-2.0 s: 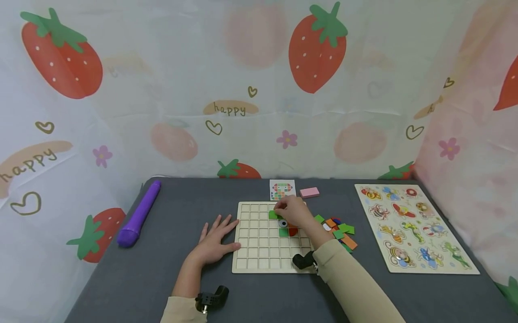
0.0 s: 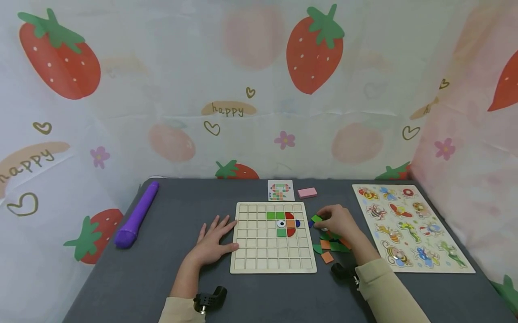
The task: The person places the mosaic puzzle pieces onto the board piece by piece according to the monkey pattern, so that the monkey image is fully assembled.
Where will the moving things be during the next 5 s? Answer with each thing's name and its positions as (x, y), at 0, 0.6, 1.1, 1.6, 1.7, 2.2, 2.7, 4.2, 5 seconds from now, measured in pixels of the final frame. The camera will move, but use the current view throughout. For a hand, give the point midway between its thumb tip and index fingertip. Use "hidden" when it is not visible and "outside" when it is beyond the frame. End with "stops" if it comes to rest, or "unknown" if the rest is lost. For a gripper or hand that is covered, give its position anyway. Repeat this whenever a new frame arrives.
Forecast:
light green square tile: (316, 219) (316, 216) (300, 208) (280, 204) (277, 204) (267, 210) (261, 216) stops
right hand: (308, 215) (309, 212) (296, 205) (277, 201) (275, 200) (265, 205) (259, 209) (294, 206) (323, 207)

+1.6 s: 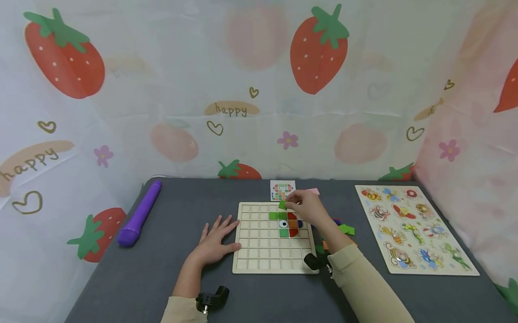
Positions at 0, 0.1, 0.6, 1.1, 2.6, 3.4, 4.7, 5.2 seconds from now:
light green square tile: (282, 205) (280, 204) (270, 210) (263, 216) stops
right hand: (280, 201) (277, 200) (268, 205) (261, 210) (297, 206) (326, 208) (322, 216) (323, 210)

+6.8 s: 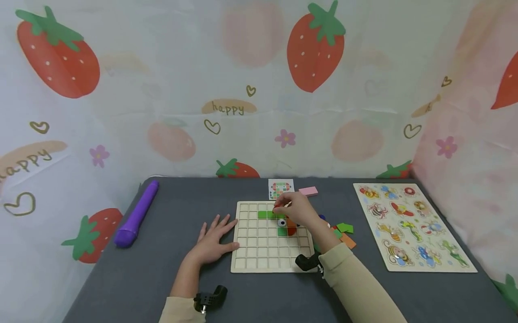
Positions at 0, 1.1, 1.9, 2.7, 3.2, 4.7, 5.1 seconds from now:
red quarter-circle tile: (277, 209) (253, 215) stops
orange square tile: (324, 223) (324, 223) (324, 223) hidden hidden (317, 216) (302, 213)
right hand: (271, 206) (250, 208) (254, 202) (277, 204) (294, 207) (307, 211) (294, 210)

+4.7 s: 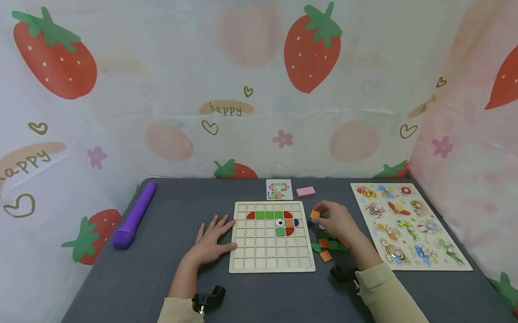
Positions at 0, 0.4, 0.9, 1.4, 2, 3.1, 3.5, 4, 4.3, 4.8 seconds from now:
orange square tile: (315, 215) (299, 213) (279, 215) (257, 219) (250, 223) stops
right hand: (305, 211) (292, 210) (273, 210) (255, 213) (248, 216) (260, 217) (270, 218) (288, 217) (296, 217) (306, 215)

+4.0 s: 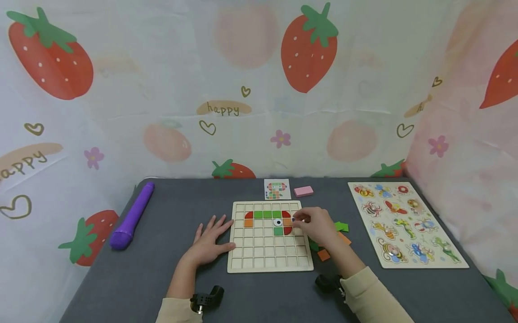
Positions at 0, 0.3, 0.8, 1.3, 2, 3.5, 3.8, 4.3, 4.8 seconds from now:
dark blue semicircle tile: (308, 223) (308, 223) (308, 223) (309, 224) (308, 218) (260, 219) (249, 218) (241, 221) (241, 224)
right hand: (287, 217) (294, 216) (304, 214) (302, 217) (303, 214) (256, 212) (247, 212) (239, 215) (238, 218)

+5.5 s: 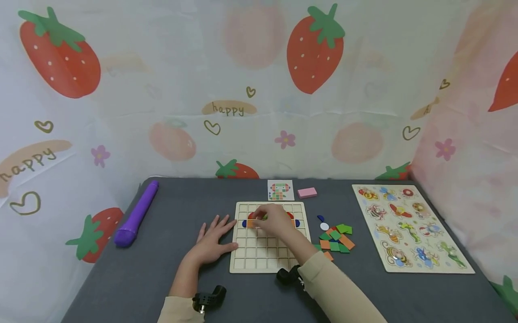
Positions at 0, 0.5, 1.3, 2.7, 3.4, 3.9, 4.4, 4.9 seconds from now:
white round tile: (324, 226) (324, 226) hidden (323, 224) (308, 218) (286, 214) (264, 217) (261, 221)
right hand: (250, 216) (265, 215) (290, 215) (315, 216) (300, 214) (280, 210) (262, 213) (258, 216)

